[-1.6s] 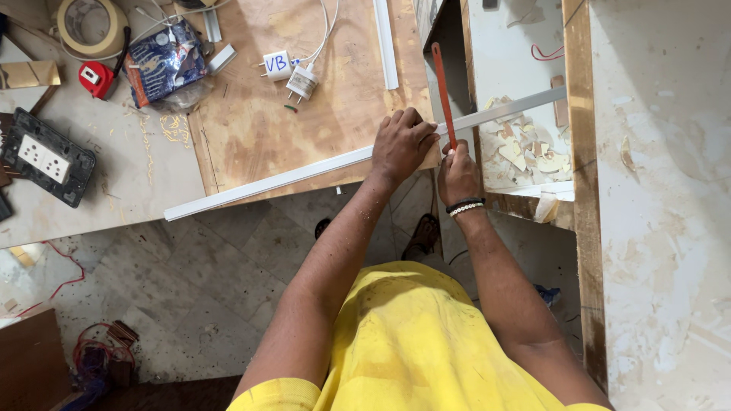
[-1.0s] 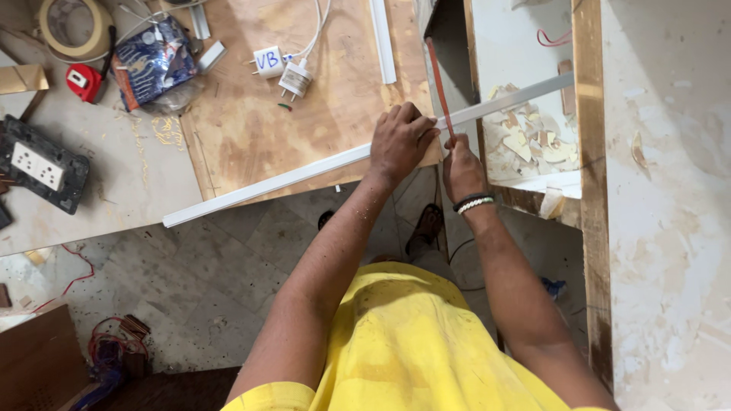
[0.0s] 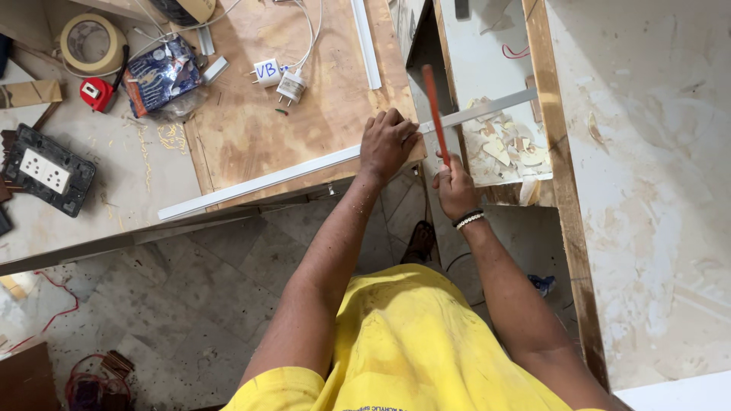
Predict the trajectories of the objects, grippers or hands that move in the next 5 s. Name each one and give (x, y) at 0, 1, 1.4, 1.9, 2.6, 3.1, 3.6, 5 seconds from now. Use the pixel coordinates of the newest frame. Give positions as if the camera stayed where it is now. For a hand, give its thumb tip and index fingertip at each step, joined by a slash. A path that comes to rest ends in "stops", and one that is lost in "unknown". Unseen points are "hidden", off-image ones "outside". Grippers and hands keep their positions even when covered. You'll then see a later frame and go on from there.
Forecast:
orange hacksaw blade: (436, 116) (429, 109) (423, 103) (430, 125) (432, 100) (423, 95) (419, 94) (426, 105)
right hand: (446, 164)/(439, 156) (441, 150)/(432, 168) (437, 143)/(429, 162) (440, 175)/(436, 190) (443, 147)/(436, 167) (434, 139)/(429, 159) (433, 137)/(427, 158) (436, 146)/(429, 166)

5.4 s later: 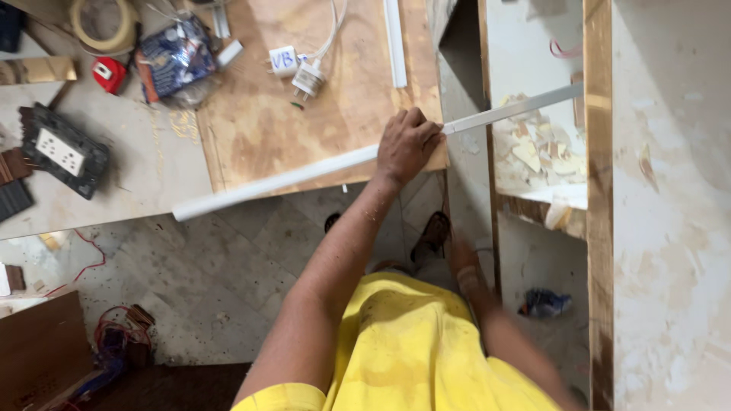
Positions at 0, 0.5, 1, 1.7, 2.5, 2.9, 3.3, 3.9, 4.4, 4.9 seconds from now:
orange hacksaw blade: (463, 115) (472, 128) (451, 96) (448, 91) (492, 157) (482, 122) (457, 97) (453, 100) (454, 95) (450, 94)
left hand: (444, 136)/(436, 132) (442, 136)/(436, 130) (441, 135)/(434, 128) (439, 133)/(432, 127) (443, 135)/(434, 125) (443, 128)/(435, 128) (443, 134)/(433, 128) (441, 128)/(437, 116) stops
right hand: (458, 214)/(456, 225) (469, 181)/(461, 197) (459, 143)/(450, 162) (453, 146)/(448, 161) (489, 198)/(475, 211) (481, 175)/(470, 190) (463, 145)/(453, 164) stops

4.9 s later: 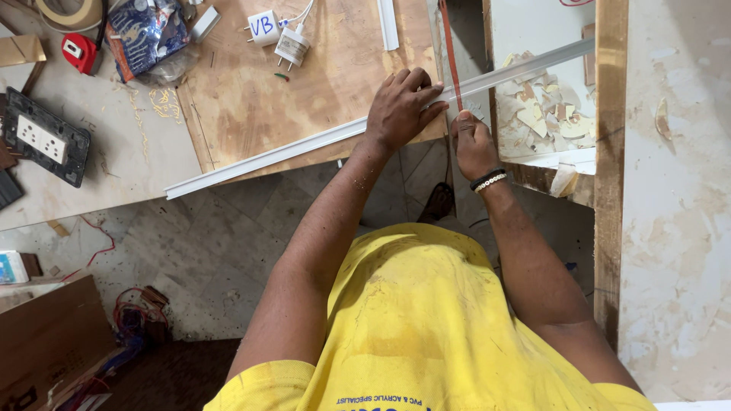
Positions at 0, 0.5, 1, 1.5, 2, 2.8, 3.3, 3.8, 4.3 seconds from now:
orange hacksaw blade: (451, 56) (454, 81) (485, 159) (486, 90) (459, 63) (452, 50) (441, 49) (508, 229) (490, 144)
left hand: (447, 105)/(439, 89) (443, 109)/(436, 93) (447, 102)/(436, 91) (447, 89)/(436, 91) (449, 105)/(436, 94) (450, 105)/(437, 94) (444, 104)/(431, 95) (445, 117)/(438, 102) (439, 108)/(434, 95)
right hand: (465, 110)/(456, 135) (462, 144)/(456, 159) (487, 201)/(480, 218) (489, 150)/(476, 168) (470, 121)/(463, 141) (466, 98)/(459, 129) (457, 94)/(455, 126) (508, 264)/(495, 284) (493, 195)/(481, 216)

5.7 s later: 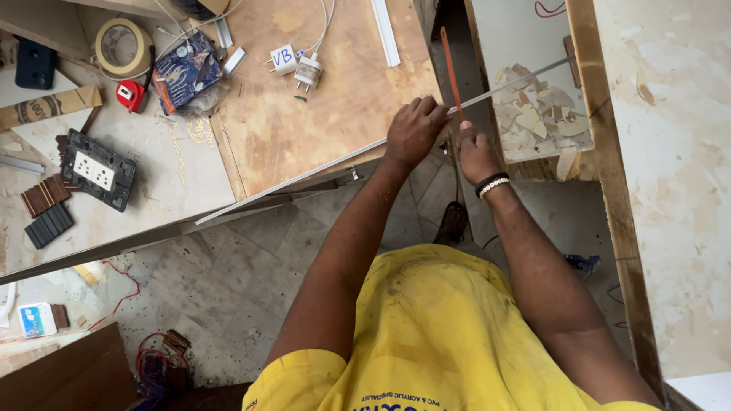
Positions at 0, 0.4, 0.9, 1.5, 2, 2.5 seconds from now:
orange hacksaw blade: (452, 76) (452, 75) (491, 163) (479, 115) (449, 75) (447, 79)
right hand: (466, 121)/(460, 151) (466, 120)/(460, 148) (495, 201)/(496, 224) (493, 161)/(487, 183) (469, 117)/(467, 146) (468, 122)/(467, 149)

